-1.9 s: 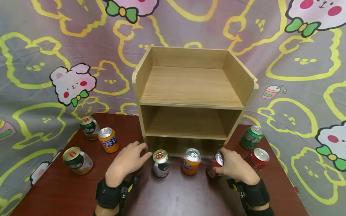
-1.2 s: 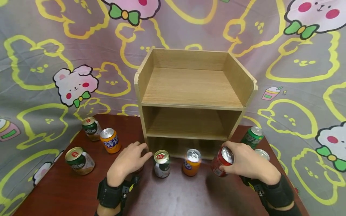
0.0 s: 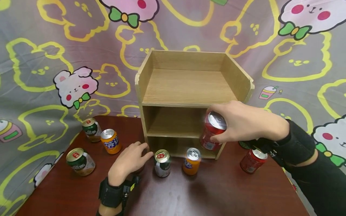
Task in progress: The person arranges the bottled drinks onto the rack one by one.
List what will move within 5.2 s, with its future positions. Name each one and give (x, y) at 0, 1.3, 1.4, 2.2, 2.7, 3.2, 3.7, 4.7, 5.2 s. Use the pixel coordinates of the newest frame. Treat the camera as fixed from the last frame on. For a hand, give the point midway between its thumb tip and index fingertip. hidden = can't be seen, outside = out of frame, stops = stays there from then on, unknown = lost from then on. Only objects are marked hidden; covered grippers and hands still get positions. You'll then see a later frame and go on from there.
red Coca-Cola can: (212, 131) (190, 90) (189, 88) (183, 83) (182, 84) (180, 82) (174, 78) (167, 72) (164, 68)
right hand: (210, 130) (185, 79) (183, 77) (176, 72) (177, 73) (174, 70) (167, 67) (160, 63) (157, 60)

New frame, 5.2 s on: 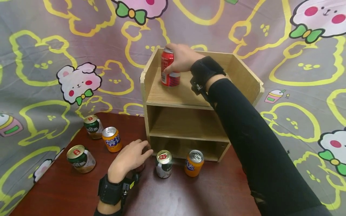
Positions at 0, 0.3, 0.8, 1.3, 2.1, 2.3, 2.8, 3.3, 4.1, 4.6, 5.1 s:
red Coca-Cola can: (171, 67) (169, 66) (169, 65) (168, 63) (168, 63) (168, 63) (167, 60) (166, 59) (166, 57) stops
right hand: (164, 58) (163, 56) (163, 56) (163, 53) (165, 51) (164, 51) (164, 50) (165, 53) (165, 51) stops

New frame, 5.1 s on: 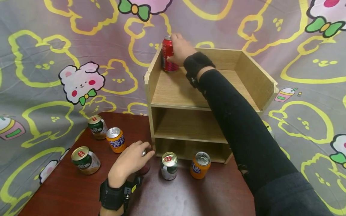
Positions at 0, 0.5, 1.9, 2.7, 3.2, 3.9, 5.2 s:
right hand: (169, 48) (167, 48) (167, 48) (170, 47) (169, 47) (168, 48) (182, 59)

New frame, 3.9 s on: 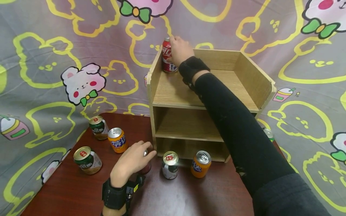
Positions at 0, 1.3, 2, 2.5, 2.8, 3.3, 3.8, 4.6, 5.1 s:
right hand: (168, 49) (182, 60) (199, 75) (207, 92) (210, 112) (213, 139) (211, 151) (204, 159) (196, 162)

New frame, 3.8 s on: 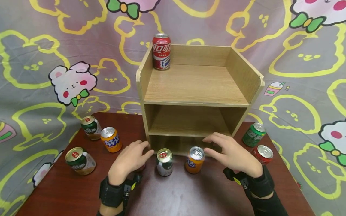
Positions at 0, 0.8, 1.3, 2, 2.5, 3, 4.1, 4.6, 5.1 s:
orange Fanta can: (195, 160) (195, 160) (193, 160) (191, 160) (193, 162) (200, 156) (209, 127) (208, 101) (206, 86)
right hand: (203, 147) (196, 155) (189, 158) (187, 160) (189, 160) (197, 153) (203, 125) (202, 95) (200, 78)

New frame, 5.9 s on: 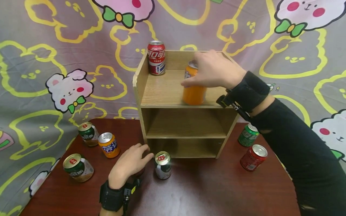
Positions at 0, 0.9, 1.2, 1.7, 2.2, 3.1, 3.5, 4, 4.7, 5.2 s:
orange Fanta can: (195, 83) (190, 79) (188, 77) (188, 76) (187, 75) (186, 70) (184, 67) (184, 67) (183, 63) (183, 62)
right hand: (186, 73) (183, 70) (180, 66) (180, 65) (181, 65) (177, 57) (176, 54) stops

